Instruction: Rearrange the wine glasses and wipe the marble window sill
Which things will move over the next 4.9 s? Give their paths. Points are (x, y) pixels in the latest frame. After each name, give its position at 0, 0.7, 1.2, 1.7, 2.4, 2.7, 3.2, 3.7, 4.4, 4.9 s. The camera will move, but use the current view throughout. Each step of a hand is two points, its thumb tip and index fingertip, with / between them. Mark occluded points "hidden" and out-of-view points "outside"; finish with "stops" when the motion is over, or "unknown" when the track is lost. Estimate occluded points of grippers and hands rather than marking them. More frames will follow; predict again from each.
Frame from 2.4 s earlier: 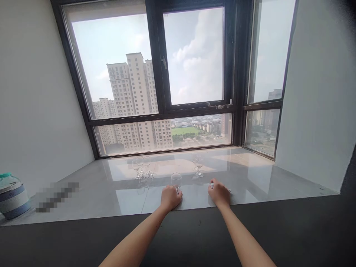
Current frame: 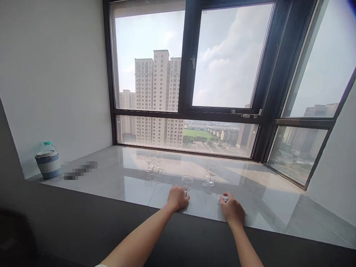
small grey cloth: (225, 200) (225, 200) (224, 200) (225, 199) (224, 199) (225, 198) (226, 200) (226, 192) (185, 174) (184, 176)
right hand: (223, 197)/(223, 196) (223, 197)/(223, 196) (223, 197)/(223, 196) (223, 197)/(223, 196) (223, 197)/(223, 196) (223, 197)/(223, 196) (224, 197)/(225, 197) (227, 187)/(232, 186) (186, 168)/(190, 167) (186, 173)/(188, 170)

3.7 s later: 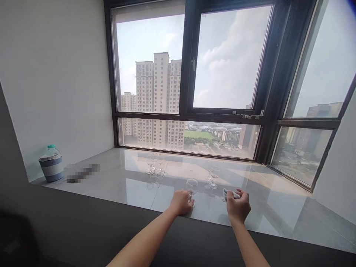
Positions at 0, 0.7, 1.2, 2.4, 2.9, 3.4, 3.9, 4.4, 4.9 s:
clear wine glass: (191, 188) (191, 189) (189, 188) hidden hidden hidden (187, 183) (172, 179) (176, 180)
small grey cloth: (230, 195) (188, 177) (187, 178) (187, 180) (187, 179) (188, 178) (195, 167) (187, 187) (206, 201)
left hand: (194, 200)/(192, 197) (193, 199)/(191, 198) (191, 198)/(193, 197) (193, 197)/(192, 197) (193, 198)/(192, 199) (192, 197)/(191, 201) (190, 194)/(189, 195) (183, 185)/(181, 189) (185, 188)/(183, 191)
right hand: (231, 189)/(236, 189) (189, 170)/(193, 170) (189, 176)/(191, 172) (184, 176)/(188, 169) (186, 176)/(189, 169) (187, 176)/(189, 167) (202, 165)/(206, 159) (192, 182)/(196, 179) (207, 190)/(214, 180)

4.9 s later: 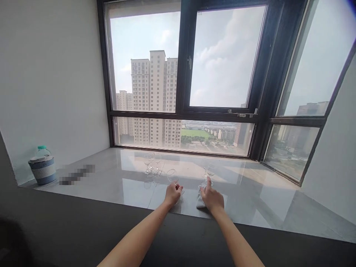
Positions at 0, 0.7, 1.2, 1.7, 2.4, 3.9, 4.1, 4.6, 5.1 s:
clear wine glass: (173, 179) (184, 182) (195, 181) (214, 178) (213, 178) stops
small grey cloth: (202, 198) (231, 207) (229, 203) (229, 201) (231, 200) (231, 203) stops
left hand: (182, 186)/(179, 190) (186, 194)/(184, 195) (197, 195)/(195, 199) (218, 187)/(214, 189) (218, 187)/(215, 184) (215, 186)/(211, 185) stops
right hand: (203, 187)/(209, 177) (230, 197)/(236, 190) (229, 200)/(233, 189) (232, 199)/(233, 188) (232, 198)/(233, 189) (234, 199)/(233, 192) stops

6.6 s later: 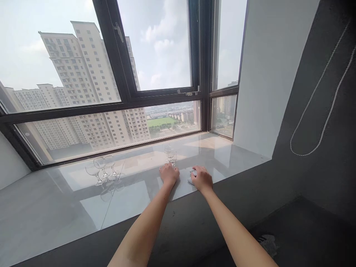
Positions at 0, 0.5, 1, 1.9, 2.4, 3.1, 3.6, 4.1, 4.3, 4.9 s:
clear wine glass: (93, 173) (93, 173) (93, 173) (93, 173) (93, 173) (96, 176) (99, 179) (112, 179) (116, 176) (127, 180)
left hand: (175, 168)/(172, 167) (175, 168)/(174, 169) (175, 168)/(173, 169) (167, 165)/(162, 163) (110, 183)/(109, 187) (103, 176)/(99, 176) (110, 180)/(107, 180) (123, 175)/(117, 175) (126, 174)/(119, 172) (134, 180)/(130, 176)

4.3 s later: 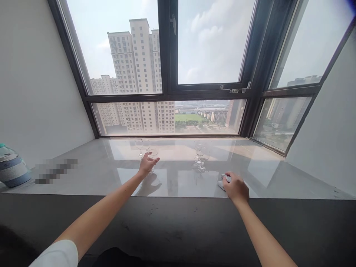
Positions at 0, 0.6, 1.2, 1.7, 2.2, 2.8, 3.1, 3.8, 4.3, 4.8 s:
clear wine glass: (152, 157) (161, 163) (158, 164) (156, 165) (155, 165) (153, 164) (154, 165) (158, 164) (157, 165) (156, 166)
small grey cloth: (224, 182) (225, 182) (225, 182) (225, 183) (225, 182) (224, 182) (223, 180) (159, 157) (157, 161) (155, 160)
left hand: (159, 158)/(153, 154) (166, 165)/(162, 160) (163, 164)/(161, 163) (161, 164)/(159, 164) (161, 162)/(158, 164) (160, 163)/(157, 166) (160, 164)/(158, 166) (167, 165)/(163, 166) (167, 165)/(162, 169) unknown
right hand: (226, 177)/(225, 175) (226, 177)/(226, 175) (226, 177)/(226, 175) (226, 177)/(226, 175) (226, 177)/(226, 176) (223, 176)/(229, 171) (220, 179)/(227, 172) (161, 157)/(162, 146) (156, 158)/(157, 147) (153, 157)/(154, 149)

